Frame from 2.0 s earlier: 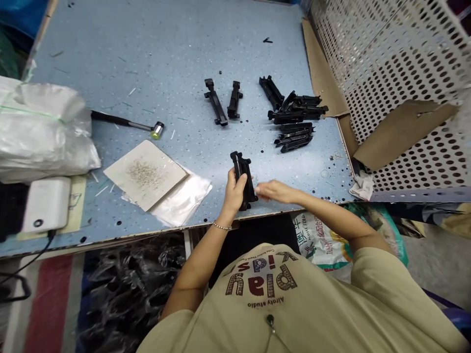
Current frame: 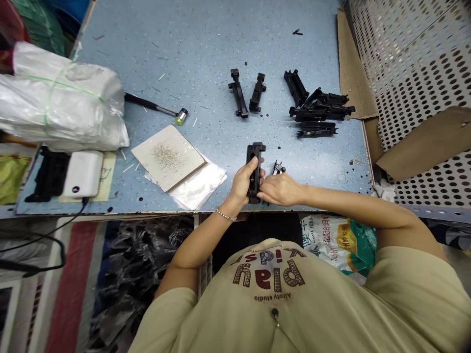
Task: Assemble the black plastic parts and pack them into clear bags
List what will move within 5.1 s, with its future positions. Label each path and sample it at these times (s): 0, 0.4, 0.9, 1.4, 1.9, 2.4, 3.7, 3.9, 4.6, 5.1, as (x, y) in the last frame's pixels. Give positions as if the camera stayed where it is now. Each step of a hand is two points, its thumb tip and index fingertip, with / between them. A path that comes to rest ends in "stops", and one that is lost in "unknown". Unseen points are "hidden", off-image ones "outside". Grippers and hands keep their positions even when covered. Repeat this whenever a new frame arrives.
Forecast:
black plastic bracket: (255, 173) (249, 170) (267, 181) (272, 188) stops
black plastic bracket: (316, 129) (316, 129) (317, 129) (305, 123) (264, 164) (259, 172) (273, 184) stops
black plastic bracket: (311, 115) (311, 115) (311, 115) (311, 115) (311, 115) (311, 115) (274, 159) (273, 167) (254, 171) (249, 172)
left hand: (257, 155)/(261, 162) (254, 154)/(257, 158) (263, 172)/(258, 166) (256, 159)/(251, 148) (276, 177)/(270, 169) (262, 164)/(265, 172) (271, 162)/(274, 156) (273, 173)/(278, 166) (260, 166)/(260, 169) (249, 169)/(245, 168)
right hand: (252, 194)/(264, 200) (255, 199)/(262, 197) (307, 131)/(302, 124) (310, 121)/(307, 114) (282, 146)/(277, 141) (269, 152)/(273, 156) (289, 148)/(279, 150) (287, 153)/(282, 156) (258, 196)/(264, 192) (253, 193)/(257, 190)

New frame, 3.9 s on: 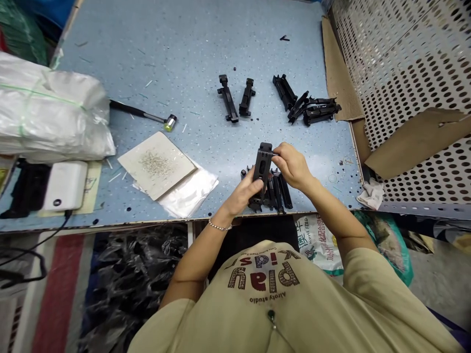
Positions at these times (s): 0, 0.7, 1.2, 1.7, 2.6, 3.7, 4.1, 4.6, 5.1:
black plastic bracket: (283, 192) (283, 192) (283, 192) (283, 192) (283, 192) (291, 190) (297, 188) stops
black plastic bracket: (272, 192) (272, 192) (272, 192) (272, 192) (272, 192) (279, 190) (283, 187) stops
black plastic bracket: (261, 174) (244, 177) (239, 178) (243, 188) hidden (255, 185) stops
black plastic bracket: (319, 115) (319, 115) (319, 115) (318, 116) (249, 181) (231, 186) (222, 235) (206, 184) (168, 174)
clear plastic bag: hidden hidden hidden hidden hidden hidden hidden (198, 189) (188, 200)
left hand: (262, 178)/(269, 171) (250, 171)/(251, 173) (240, 174)/(237, 173) (238, 186)/(234, 177) (260, 174)/(258, 175) (231, 179)/(236, 183) (231, 214)/(239, 228) (197, 186)/(192, 191) (192, 187)/(185, 189)
right hand: (275, 158)/(272, 161) (249, 201)/(256, 196) (244, 199)/(249, 195) (312, 115)/(311, 110) (258, 162)/(264, 160) (277, 190)/(270, 178) (245, 224)/(236, 216) (225, 200)/(226, 193) (204, 180)/(204, 184)

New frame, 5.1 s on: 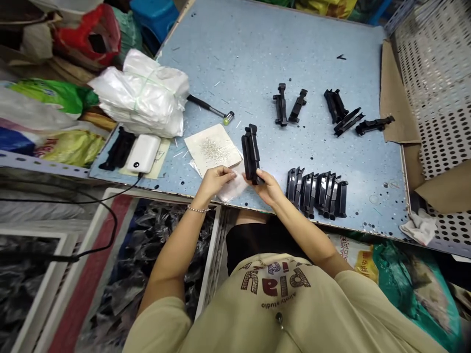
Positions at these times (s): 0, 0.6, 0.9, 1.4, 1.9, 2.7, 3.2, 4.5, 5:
black plastic bracket: (309, 192) (309, 192) (309, 192) (309, 192) (309, 192) (309, 192) (309, 192) (310, 196) (275, 187)
black plastic bracket: (294, 187) (294, 187) (294, 187) (294, 187) (294, 187) (284, 158) (280, 179) (197, 247) hidden
black plastic bracket: (251, 154) (256, 200) (251, 188) (228, 196) (187, 247) hidden hidden hidden hidden
clear plastic bag: (232, 186) (243, 175) (234, 182) (233, 192) (189, 241) hidden hidden hidden hidden
clear plastic bag: hidden hidden hidden hidden (237, 185) (240, 184) (250, 186) (203, 244) hidden
left hand: (238, 175)/(231, 175) (231, 182)/(240, 167) (238, 197)/(251, 184) (235, 212)/(238, 203) (210, 228)/(207, 224) (255, 190)/(251, 193) (257, 191)/(254, 192) (203, 245)/(203, 240) (210, 206)/(214, 203)
right hand: (257, 170)/(253, 174) (270, 205)/(263, 214) (259, 190)/(253, 197) (249, 206)/(243, 200) (262, 199)/(250, 193) (291, 167)/(292, 158) (285, 194)/(281, 196) (308, 191)/(298, 181) (287, 194)/(284, 178)

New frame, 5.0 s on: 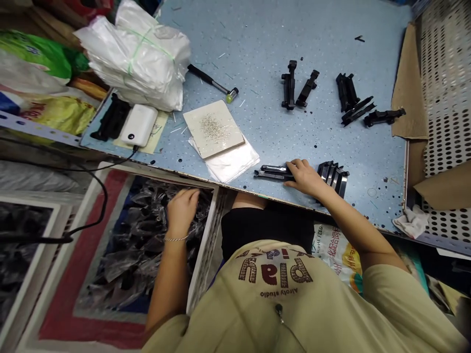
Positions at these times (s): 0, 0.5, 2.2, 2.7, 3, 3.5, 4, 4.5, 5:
black plastic bracket: (328, 175) (328, 175) (328, 175) (323, 182) (311, 180) (272, 169) (255, 180) (248, 180) (248, 171)
black plastic bracket: (275, 173) (271, 164) (216, 195) hidden hidden hidden hidden hidden hidden
clear plastic bag: (234, 162) (236, 162) (217, 191) hidden hidden hidden hidden hidden hidden
clear plastic bag: hidden hidden (232, 162) (232, 162) (236, 158) (239, 160) (237, 161) (237, 161) (248, 170)
left hand: (208, 185)/(212, 184) (229, 157)/(226, 161) (228, 221)/(231, 212) (214, 190)/(216, 185) (238, 166)/(240, 168) (237, 165)/(230, 165) (232, 161)/(226, 159) (222, 161)/(233, 158) (254, 207)/(269, 191)
right hand: (286, 180)/(285, 165) (280, 177)/(275, 183) (246, 218)/(235, 203) (314, 179)/(305, 171) (320, 173)/(312, 164) (281, 187)/(278, 185) (264, 185)/(253, 192) (257, 184)/(244, 191) (251, 206)/(249, 192)

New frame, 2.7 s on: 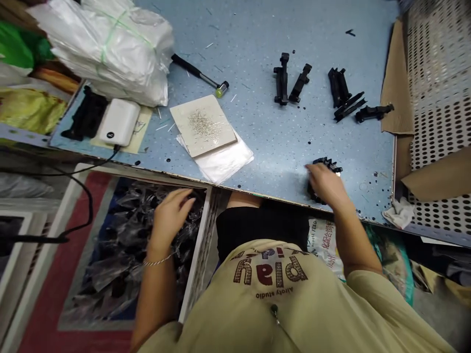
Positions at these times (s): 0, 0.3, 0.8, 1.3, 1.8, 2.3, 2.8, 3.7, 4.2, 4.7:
black plastic bracket: (335, 171) (335, 171) (335, 171) (335, 171) (335, 171) (335, 171) (332, 182) (240, 149) (251, 160) (243, 156)
black plastic bracket: (318, 178) (306, 177) (267, 168) (250, 179) (243, 179) (242, 171) (185, 226) hidden hidden hidden
clear plastic bag: (226, 162) (229, 156) (232, 158) (230, 159) (230, 160) (242, 170) (187, 225) hidden hidden hidden
left hand: (206, 190)/(209, 185) (231, 164)/(233, 166) (230, 164)/(222, 164) (224, 159)/(218, 158) (214, 160)/(225, 156) (250, 207)/(265, 191) (204, 218)/(203, 210) (230, 163)/(219, 162) (213, 160)/(220, 160) (201, 157)/(213, 154)
right hand: (309, 176)/(299, 168) (314, 170)/(306, 161) (277, 186)/(273, 183) (259, 183)/(248, 191) (252, 183)/(238, 190) (247, 206)/(244, 192) (318, 189)/(337, 176) (248, 156)/(237, 157) (258, 169)/(249, 167) (248, 162)/(242, 162)

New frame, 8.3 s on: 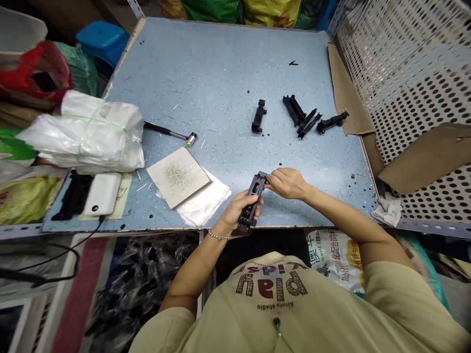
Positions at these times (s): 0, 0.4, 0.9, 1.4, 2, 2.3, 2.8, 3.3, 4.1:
black plastic bracket: (252, 201) (253, 190) (274, 199) (278, 202) stops
black plastic bracket: (259, 116) (259, 116) (259, 114) (243, 163) (256, 196) (250, 185) (254, 187) (266, 201) (266, 201)
black plastic bracket: (309, 123) (309, 123) (309, 123) (309, 123) (309, 123) (309, 123) (309, 123) (296, 138) (253, 190)
left hand: (259, 195)/(261, 194) (258, 182)/(259, 184) (275, 191)/(271, 184) (244, 152)/(239, 144) (260, 182)/(267, 179) (252, 174)/(256, 170) (253, 179)/(249, 169) (263, 174)/(257, 162) (261, 176)/(256, 177)
right hand: (260, 186)/(267, 184) (256, 218)/(259, 206) (250, 121)/(258, 116) (252, 178)/(251, 168) (267, 183)/(276, 182) (263, 206)/(269, 199) (269, 160)/(272, 165) (302, 149)/(297, 144) (265, 190)/(268, 186)

